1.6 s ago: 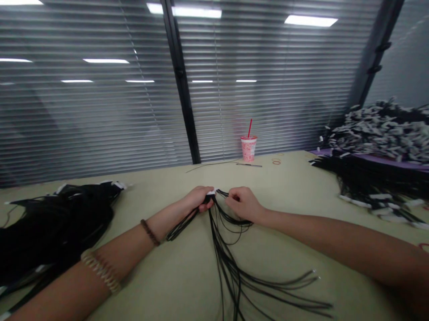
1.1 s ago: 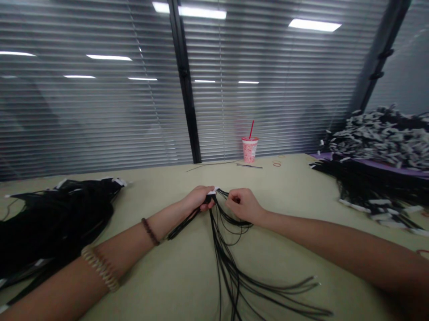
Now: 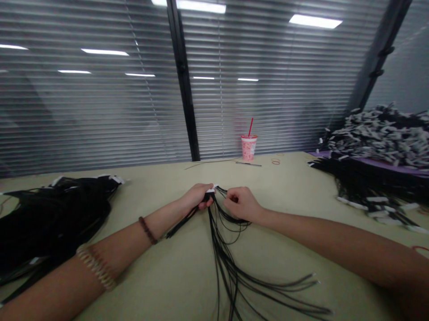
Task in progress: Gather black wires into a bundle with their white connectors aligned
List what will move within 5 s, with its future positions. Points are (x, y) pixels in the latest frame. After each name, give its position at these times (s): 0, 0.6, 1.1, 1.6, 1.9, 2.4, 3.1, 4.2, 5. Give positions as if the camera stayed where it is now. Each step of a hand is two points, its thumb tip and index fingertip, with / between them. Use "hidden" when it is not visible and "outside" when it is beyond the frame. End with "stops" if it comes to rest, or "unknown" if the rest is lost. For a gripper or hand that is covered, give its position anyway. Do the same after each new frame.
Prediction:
left hand: (215, 185)/(216, 194) (216, 185)/(218, 195) (219, 186)/(220, 198) (220, 187)/(221, 200) (220, 185)/(220, 196) (211, 178)/(213, 187) (214, 182)/(217, 185) (213, 183)/(215, 187) (215, 182)/(216, 190)
right hand: (226, 201)/(231, 208) (225, 200)/(226, 207) (225, 198)/(225, 204) (226, 198)/(225, 204) (225, 200)/(228, 202) (238, 178)/(248, 182) (220, 196)/(219, 207) (237, 185)/(230, 184) (241, 157)/(239, 155)

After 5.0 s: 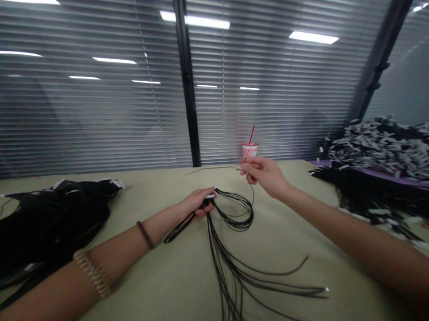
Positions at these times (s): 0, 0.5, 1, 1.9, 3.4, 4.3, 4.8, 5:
left hand: (216, 189)/(217, 197) (216, 190)/(216, 199) (217, 190)/(217, 199) (222, 192)/(222, 205) (213, 185)/(219, 193) (217, 187)/(222, 196) (215, 187)/(219, 192) (216, 186)/(218, 192)
right hand: (242, 165)/(240, 163) (228, 209)/(228, 216) (228, 208)/(228, 216) (226, 205)/(225, 214) (219, 207)/(213, 210) (222, 210)/(220, 209) (224, 213)/(220, 205) (229, 195)/(225, 196)

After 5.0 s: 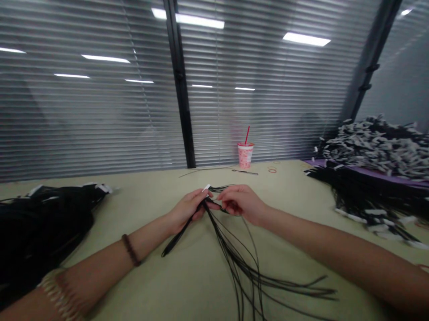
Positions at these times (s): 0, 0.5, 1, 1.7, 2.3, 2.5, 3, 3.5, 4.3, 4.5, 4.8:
black wire bundle with white connectors: (205, 202) (206, 203) (206, 207) (207, 210) (207, 209) (207, 208) (205, 209) (207, 210) (210, 215) (209, 215) (208, 211)
left hand: (210, 190)/(213, 196) (209, 191)/(212, 197) (210, 193)/(213, 198) (211, 194)/(215, 204) (211, 191)/(215, 203) (210, 191)/(215, 203) (211, 192)/(215, 204) (213, 193)/(216, 204) (218, 197)/(218, 210) (217, 198)/(218, 210) (215, 195)/(216, 205)
right hand: (224, 200)/(220, 201) (255, 146)/(255, 146) (276, 131)/(277, 133) (220, 208)/(221, 213) (221, 206)/(222, 211) (221, 207)/(221, 212) (221, 205)/(220, 211) (221, 203)/(221, 212) (222, 206)/(221, 214) (223, 206)/(221, 213) (220, 206)/(222, 208)

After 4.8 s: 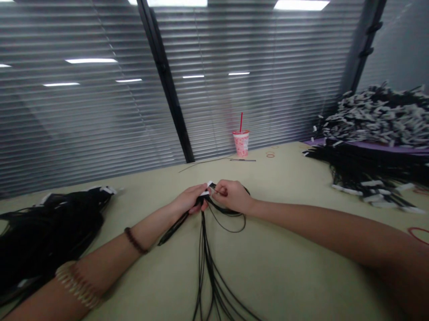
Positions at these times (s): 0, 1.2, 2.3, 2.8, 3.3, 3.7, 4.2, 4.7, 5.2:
left hand: (209, 184)/(212, 193) (202, 181)/(211, 184) (204, 182)/(208, 190) (205, 184)/(209, 194) (206, 184)/(209, 195) (205, 184)/(209, 195) (206, 185)/(209, 195) (206, 184)/(210, 197) (209, 186)/(212, 199)
right hand: (215, 194)/(217, 196) (209, 193)/(207, 206) (256, 117)/(252, 116) (215, 186)/(216, 191) (218, 200)/(222, 204) (219, 199)/(223, 203) (219, 200)/(222, 204) (219, 201)/(220, 204) (214, 197)/(219, 202)

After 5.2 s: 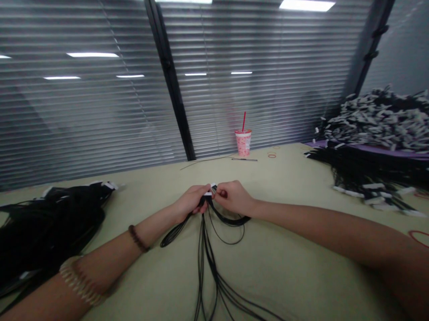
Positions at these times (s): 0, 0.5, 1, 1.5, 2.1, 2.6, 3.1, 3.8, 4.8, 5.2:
black wire bundle with white connectors: (206, 201) (206, 201) (207, 199) (202, 192) (207, 192) (207, 191) (201, 189) (201, 191) (201, 192) (202, 195)
left hand: (212, 184)/(214, 197) (212, 184)/(214, 198) (212, 183)/(215, 197) (203, 177)/(208, 186) (206, 180)/(212, 186) (207, 179)/(213, 186) (204, 177)/(209, 183) (203, 180)/(207, 187) (204, 179)/(208, 188) (207, 180)/(210, 194)
right hand: (217, 195)/(221, 200) (218, 194)/(221, 200) (218, 197)/(221, 194) (226, 179)/(234, 178) (213, 196)/(210, 204) (213, 193)/(219, 199) (244, 132)/(237, 134) (224, 200)/(228, 193) (267, 105)/(263, 106) (219, 166)/(222, 171)

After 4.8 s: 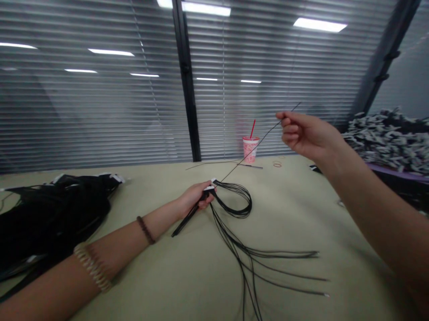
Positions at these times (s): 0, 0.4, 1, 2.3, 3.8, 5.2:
black wire bundle with white connectors: (210, 193) (210, 197) (212, 201) (212, 202) (214, 205) (207, 193)
left hand: (212, 182)/(216, 191) (215, 183)/(217, 197) (218, 186)/(218, 201) (218, 187)/(219, 202) (220, 190)/(219, 205) (209, 177)/(214, 187)
right hand: (284, 116)/(280, 117) (231, 170)/(233, 175) (224, 198)/(225, 203) (223, 197)/(221, 205) (224, 197)/(226, 205) (223, 206)/(224, 208)

